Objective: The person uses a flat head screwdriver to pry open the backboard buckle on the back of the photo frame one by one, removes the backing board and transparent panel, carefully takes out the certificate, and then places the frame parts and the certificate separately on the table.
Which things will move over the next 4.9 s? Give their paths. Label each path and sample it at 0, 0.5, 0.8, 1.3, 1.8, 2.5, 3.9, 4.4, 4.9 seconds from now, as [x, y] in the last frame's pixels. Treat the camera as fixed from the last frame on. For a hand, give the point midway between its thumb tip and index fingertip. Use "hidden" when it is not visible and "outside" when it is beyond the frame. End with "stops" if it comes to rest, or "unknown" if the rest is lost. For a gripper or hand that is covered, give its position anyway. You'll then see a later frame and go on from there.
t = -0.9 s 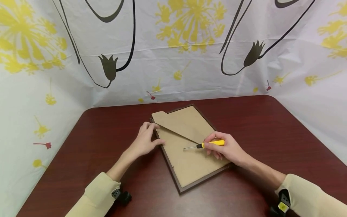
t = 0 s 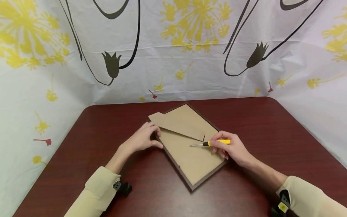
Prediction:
yellow-handled screwdriver: [212, 143] [210, 135] [206, 141] [203, 148] [208, 135] [209, 151] [213, 131] [218, 121] [214, 117]
dark wooden photo frame: [190, 143] [189, 142] [190, 142] [189, 141] [188, 139] stops
brown backing board with stand: [189, 142] [189, 141] [190, 141] [189, 140] [188, 138] stops
left hand: [164, 142] [161, 146] [157, 142] [154, 143] [157, 154] [158, 144] [170, 143] stops
right hand: [214, 143] [214, 134] [208, 140] [206, 147] [211, 135] [212, 149] [216, 133] [220, 123] [216, 117]

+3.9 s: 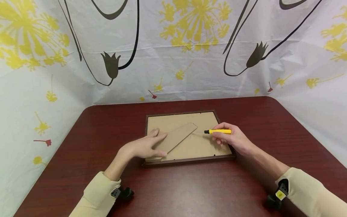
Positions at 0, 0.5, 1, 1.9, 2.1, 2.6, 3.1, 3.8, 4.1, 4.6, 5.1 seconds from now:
yellow-handled screwdriver: [213, 131] [217, 121] [213, 117] [208, 113] [208, 108] [203, 102] [207, 111] [201, 98] [200, 97] [206, 108] [203, 99]
right hand: [216, 133] [219, 123] [216, 117] [212, 113] [209, 109] [205, 105] [210, 112] [203, 100] [202, 98] [207, 109] [204, 100]

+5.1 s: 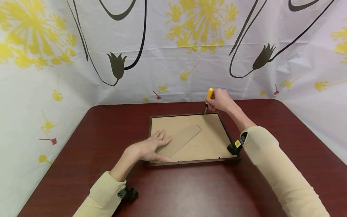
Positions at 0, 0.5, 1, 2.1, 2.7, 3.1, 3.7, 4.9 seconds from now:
yellow-handled screwdriver: [208, 100] [207, 99] [209, 104] [238, 97] [251, 104] [253, 120] [248, 137] [246, 147]
right hand: [210, 102] [209, 100] [210, 105] [239, 97] [253, 99] [257, 108] [248, 125] [244, 136]

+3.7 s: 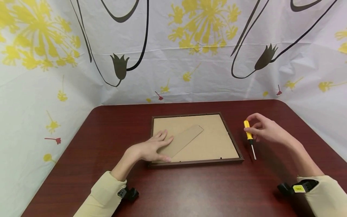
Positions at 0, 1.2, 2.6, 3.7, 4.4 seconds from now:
yellow-handled screwdriver: [249, 138] [247, 148] [251, 147] stops
right hand: [249, 126] [246, 137] [244, 125] [205, 123] [198, 132]

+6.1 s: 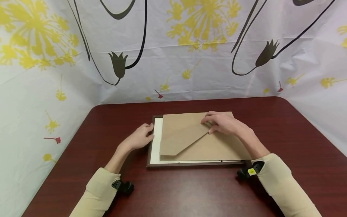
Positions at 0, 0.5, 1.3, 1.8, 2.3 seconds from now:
right hand: [207, 128] [213, 127] [236, 126] [236, 127] unknown

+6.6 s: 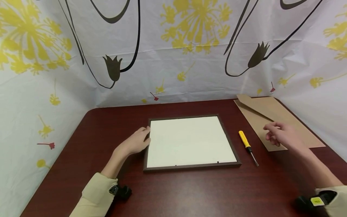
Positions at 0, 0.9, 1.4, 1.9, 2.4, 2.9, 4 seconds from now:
dark wooden photo frame: [190, 142] [190, 146] [190, 146] [189, 148] [190, 149] [190, 151] [193, 155]
white certificate sheet: [190, 142] [190, 145] [189, 145] [189, 148] [189, 148] [191, 149] [197, 146]
left hand: [152, 132] [155, 133] [156, 135] [156, 136] [156, 137] [157, 139] [176, 132]
right hand: [268, 128] [228, 122] [221, 128] [220, 130] [219, 132] [222, 123] [223, 115]

